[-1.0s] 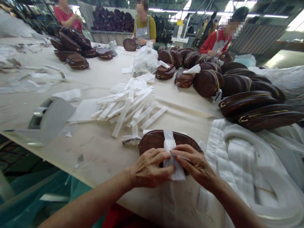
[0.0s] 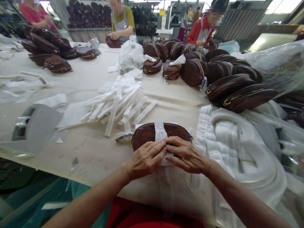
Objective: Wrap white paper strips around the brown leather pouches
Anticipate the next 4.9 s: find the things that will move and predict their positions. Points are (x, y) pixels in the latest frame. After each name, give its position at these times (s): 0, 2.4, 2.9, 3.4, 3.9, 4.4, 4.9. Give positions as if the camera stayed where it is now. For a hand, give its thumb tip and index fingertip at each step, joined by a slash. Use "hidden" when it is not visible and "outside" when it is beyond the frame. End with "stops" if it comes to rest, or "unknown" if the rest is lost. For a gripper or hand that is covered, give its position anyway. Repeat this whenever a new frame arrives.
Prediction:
brown leather pouch: (161, 141) hidden hidden (162, 137) (161, 136) stops
wide white paper strip: (163, 149) hidden hidden (163, 139) (162, 139) (160, 140) (160, 141)
narrow white paper strip: hidden hidden hidden (217, 184) (171, 154) (158, 153) (158, 153)

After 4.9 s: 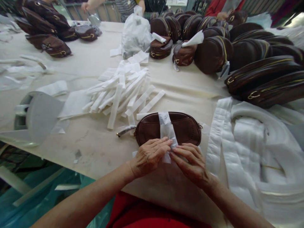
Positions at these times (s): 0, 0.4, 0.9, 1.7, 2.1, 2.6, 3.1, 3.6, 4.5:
wide white paper strip: (168, 139) (168, 140) (168, 140) (169, 141) (169, 141) (169, 144) (171, 156) (171, 162) (168, 135)
left hand: (163, 152)/(170, 150) (164, 152)/(170, 151) (165, 154)/(170, 151) (163, 162)/(168, 159) (172, 156)/(173, 148) (172, 155)/(174, 148) (173, 155)/(174, 149) (170, 153)/(174, 149) (163, 158)/(169, 153)
right hand: (177, 158)/(169, 157) (181, 158)/(173, 152) (179, 158)/(172, 156) (179, 160)/(170, 159) (178, 161)/(170, 159) (189, 168)/(174, 165) (188, 183)/(173, 177) (188, 210)/(175, 201) (173, 127)/(170, 131)

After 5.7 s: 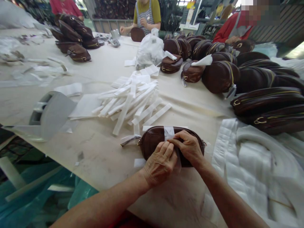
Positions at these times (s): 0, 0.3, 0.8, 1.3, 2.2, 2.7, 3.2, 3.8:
wide white paper strip: (172, 144) (172, 145) (172, 145) (174, 145) (180, 148) (174, 147) (172, 145) (171, 144)
left hand: (174, 159)/(176, 150) (174, 159)/(176, 150) (173, 159)/(176, 150) (171, 158)/(175, 151) (174, 157)/(189, 157) (174, 157)/(182, 151) (172, 159)/(175, 150) (174, 160)/(175, 149)
right hand: (170, 139)/(173, 141) (170, 137)/(172, 140) (168, 135)/(171, 139) (250, 160)/(248, 153) outside outside unknown

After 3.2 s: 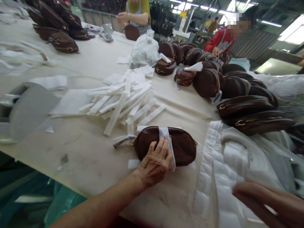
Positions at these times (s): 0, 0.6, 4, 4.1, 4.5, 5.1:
brown leather pouch: (264, 123) (264, 123) hidden outside (204, 159) (178, 152)
left hand: (167, 159)/(170, 150) (169, 159)/(170, 149) (187, 153)/(189, 153) (187, 153)/(190, 154) (188, 173)/(199, 165) (174, 145)/(172, 138)

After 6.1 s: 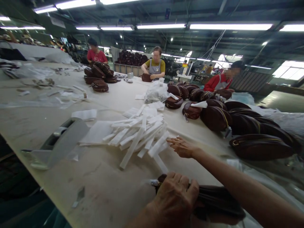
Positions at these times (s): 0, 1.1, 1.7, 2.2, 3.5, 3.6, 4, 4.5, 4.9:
brown leather pouch: (202, 201) (207, 210) (204, 205) (204, 199) (207, 197) (207, 195) (228, 215) (225, 217) (228, 221)
narrow white paper strip: (169, 138) (200, 191) (212, 192) (220, 194) (220, 194) (221, 193) (239, 209) (231, 211) (242, 217)
wide white paper strip: (235, 222) (235, 222) (235, 222) (235, 222) (226, 208) (229, 207) (220, 170) (205, 178) (197, 184)
left hand: (204, 202)/(195, 184) (198, 206)/(201, 198) (212, 199)/(203, 185) (205, 200)/(204, 182) (201, 195)/(203, 181) (200, 194)/(203, 181) (221, 208)/(214, 182) (217, 211)/(203, 187) (220, 213)/(216, 193)
right hand: (174, 150)/(170, 150) (214, 198)/(203, 195) (222, 204)/(221, 196) outside (236, 179)/(239, 187) (242, 182)/(242, 189) (232, 184)/(217, 177) (229, 193)/(220, 198) (220, 186)/(209, 170)

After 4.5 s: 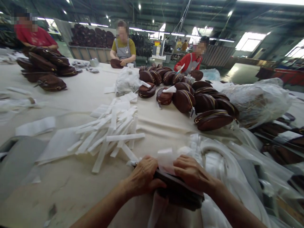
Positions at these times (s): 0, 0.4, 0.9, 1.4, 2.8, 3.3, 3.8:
brown leather pouch: (172, 189) (173, 190) (174, 199) (163, 179) (164, 175) stops
narrow white paper strip: (178, 182) (182, 185) (184, 175) hidden hidden hidden hidden
wide white paper strip: (166, 161) (161, 167) (157, 149) (153, 141) (166, 145) (168, 167) (164, 177)
left hand: (169, 185)/(163, 169) (168, 188)/(169, 172) (165, 177)/(164, 169) (164, 156)/(161, 154) (163, 155)/(160, 154) (158, 154)/(160, 153) (159, 152)/(159, 152)
right hand: (174, 172)/(170, 176) (174, 165)/(163, 157) unknown

